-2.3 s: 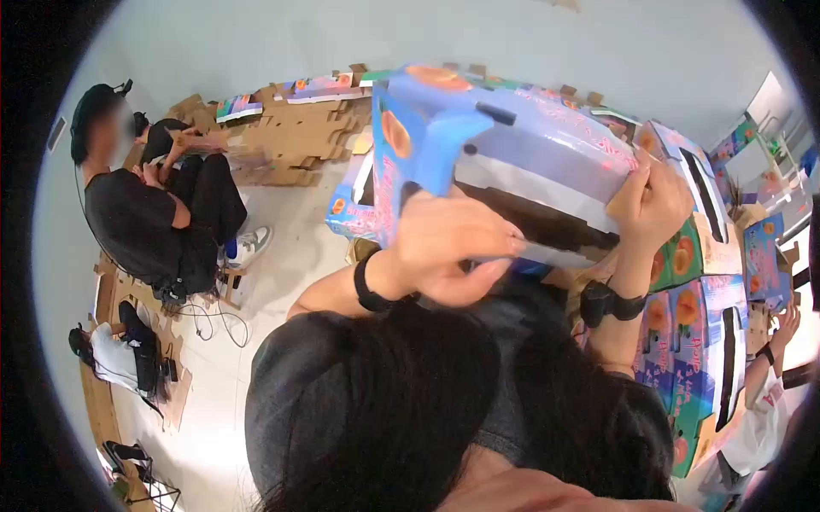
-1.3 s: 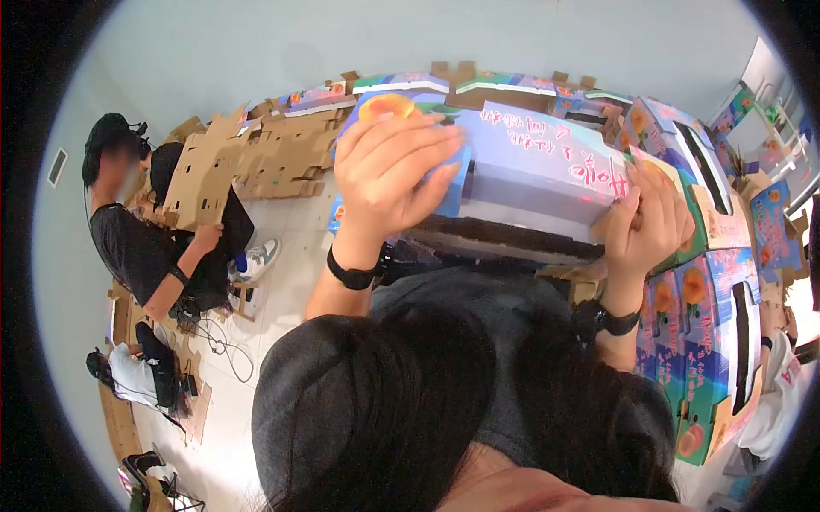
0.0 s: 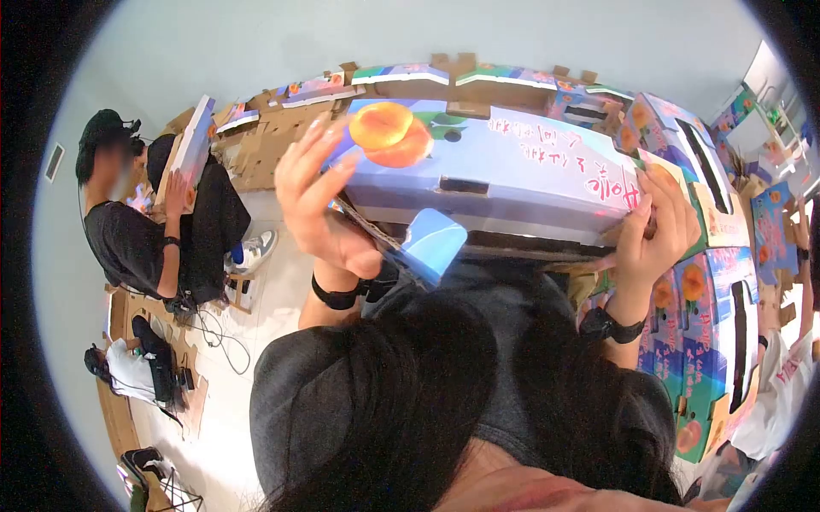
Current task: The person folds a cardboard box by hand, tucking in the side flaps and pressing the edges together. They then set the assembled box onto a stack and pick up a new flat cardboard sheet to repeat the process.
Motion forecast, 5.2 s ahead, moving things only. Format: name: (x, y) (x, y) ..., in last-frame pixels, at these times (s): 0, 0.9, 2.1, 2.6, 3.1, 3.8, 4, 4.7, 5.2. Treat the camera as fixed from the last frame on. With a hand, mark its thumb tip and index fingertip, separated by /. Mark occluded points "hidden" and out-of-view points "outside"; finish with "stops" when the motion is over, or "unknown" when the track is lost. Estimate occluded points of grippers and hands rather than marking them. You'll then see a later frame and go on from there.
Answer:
colorful peach-print cardboard box: (493, 179) (497, 179) (497, 178) (499, 171) (500, 171) (504, 148) (502, 148) (509, 147) (508, 144)
left hand: (375, 268)/(346, 150) (442, 226)/(425, 194) (462, 163)/(422, 121) (427, 141)/(331, 89) (441, 132)/(363, 76) (386, 190)/(382, 163) (416, 172)/(399, 156) (410, 172)/(394, 163) (391, 181)/(370, 166)
right hand: (641, 196)/(642, 174) (633, 194)/(636, 173) (628, 190)/(631, 169) (629, 163)/(629, 153) (631, 155)/(633, 152) (608, 93)/(611, 105) (585, 93)/(592, 105) (509, 231)/(506, 164) (508, 220)/(511, 157)

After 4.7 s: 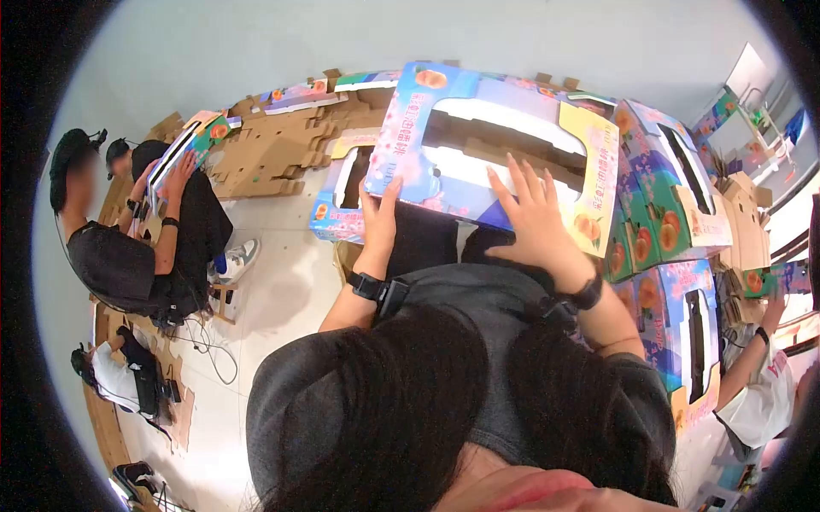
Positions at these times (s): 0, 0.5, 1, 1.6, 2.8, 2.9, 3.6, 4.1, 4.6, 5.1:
colorful peach-print cardboard box: (493, 154) (492, 150) (587, 112) (741, 363) (712, 341) stops
colorful peach-print cardboard box: (343, 186) (343, 186) (343, 186) (343, 186) (343, 186) (343, 186) (343, 186) (378, 115) (385, 111) (413, 29)
left hand: (394, 179)/(379, 170) (376, 188)/(354, 173) (355, 193)/(365, 173) (402, 196)/(392, 184) (358, 183)/(361, 170) (343, 184)/(348, 174) (340, 202)/(333, 189) (382, 196)/(356, 192) (383, 194)/(362, 201) (366, 169)/(342, 158)
right hand: (494, 237)/(491, 170) (493, 226)/(496, 164) (592, 229)/(656, 166) (721, 416)/(770, 367) (574, 309)/(571, 272) (527, 268)/(543, 251) (423, 249)/(439, 249) (443, 253)/(424, 253) (437, 254)/(424, 255) (427, 251)/(440, 249)

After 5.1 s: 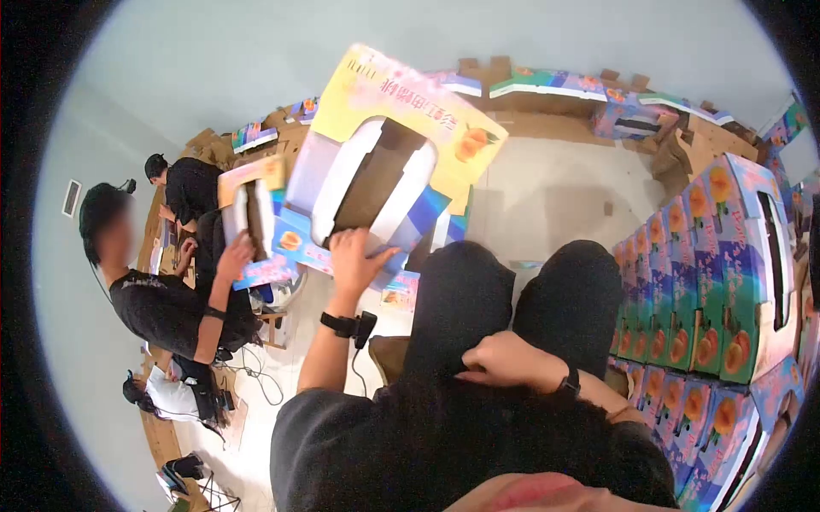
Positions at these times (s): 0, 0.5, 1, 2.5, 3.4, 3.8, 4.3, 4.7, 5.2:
colorful peach-print cardboard box: (382, 173) (472, 278) (521, 354) (512, 354) (516, 354) (519, 348) (519, 342) (519, 370) (515, 394)
left hand: (397, 250)/(366, 238) (420, 393)/(386, 357) (476, 413)/(473, 381) (486, 398)/(467, 383) (488, 397)/(471, 383) (488, 390)/(471, 372) (487, 390)/(469, 372) (487, 404)/(469, 392) (491, 420)/(473, 412)
right hand: (462, 377)/(479, 369) (485, 493)/(525, 504) (545, 405)/(576, 383) (592, 431)/(591, 414) (592, 415)/(590, 393) (573, 399)/(596, 371) (559, 395)/(584, 362) (573, 409)/(627, 379) (637, 362)/(679, 339)

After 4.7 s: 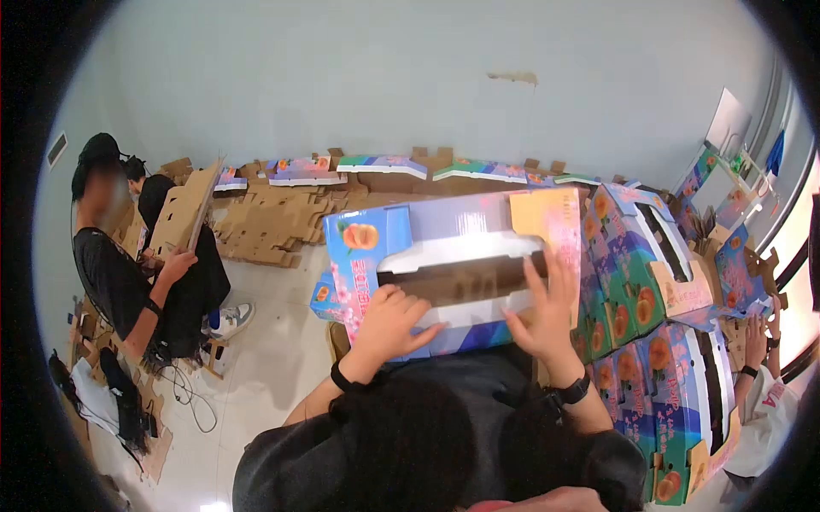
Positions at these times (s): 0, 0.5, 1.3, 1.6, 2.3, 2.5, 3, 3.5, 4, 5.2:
colorful peach-print cardboard box: (459, 273) (459, 275) (459, 276) (457, 288) (456, 290) (459, 290) (467, 283) (464, 245) (473, 198) (462, 223)
left hand: (438, 324)/(424, 310) (443, 337)/(429, 326) (444, 341)/(431, 330) (443, 341)/(429, 330) (443, 345)/(428, 337) (442, 348)/(430, 340) (431, 343)/(431, 333) (420, 353)/(425, 349) (413, 324)/(347, 267) (416, 347)/(405, 300)
right hand: (503, 312)/(528, 260) (524, 233)/(538, 207) (538, 234)/(550, 226) (535, 235)/(543, 220) (549, 230)/(553, 231) (557, 244)/(555, 244) (531, 332)/(551, 273) (562, 311)/(594, 253) (545, 267)/(558, 246) outside

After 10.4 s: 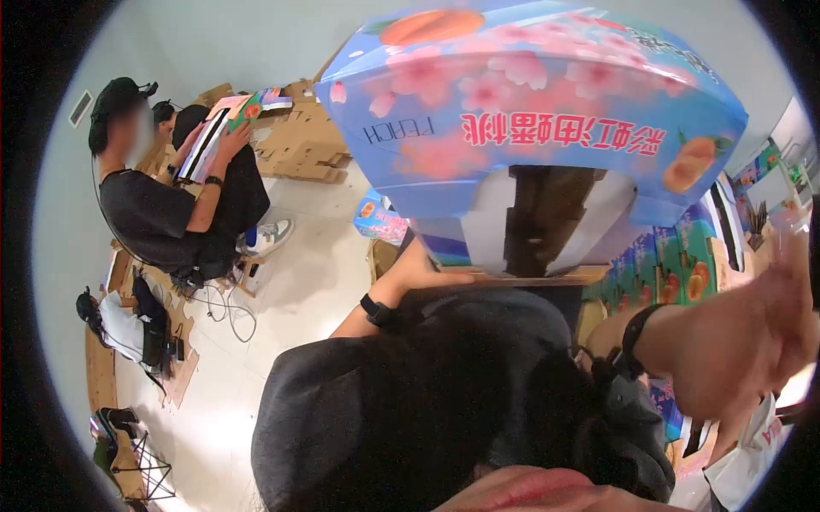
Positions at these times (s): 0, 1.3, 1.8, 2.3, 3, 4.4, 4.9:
colorful peach-print cardboard box: (538, 154) (604, 147) (541, 145) (506, 141) (492, 161) (515, 178) (515, 181)
left hand: (467, 281)/(463, 231) (409, 252)/(388, 176) (463, 255)/(434, 200) (441, 246)/(426, 217) (422, 242)/(393, 187) (401, 205)/(403, 192) (400, 213)/(398, 191)

